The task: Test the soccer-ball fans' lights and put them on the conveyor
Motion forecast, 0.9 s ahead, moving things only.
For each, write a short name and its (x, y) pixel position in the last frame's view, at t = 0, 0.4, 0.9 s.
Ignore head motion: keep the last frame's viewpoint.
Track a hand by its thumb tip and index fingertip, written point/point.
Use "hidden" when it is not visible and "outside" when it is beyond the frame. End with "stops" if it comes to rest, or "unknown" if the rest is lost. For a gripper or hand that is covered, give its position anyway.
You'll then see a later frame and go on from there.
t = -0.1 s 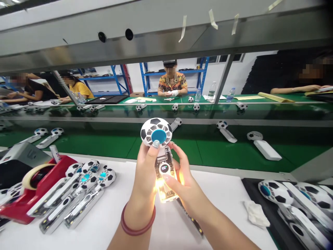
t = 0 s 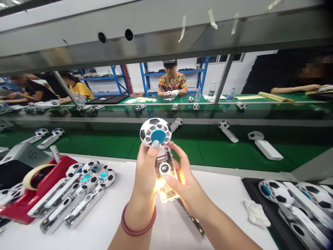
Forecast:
right hand: (164, 172)/(170, 144) (163, 180)/(169, 144) (165, 181)/(167, 145)

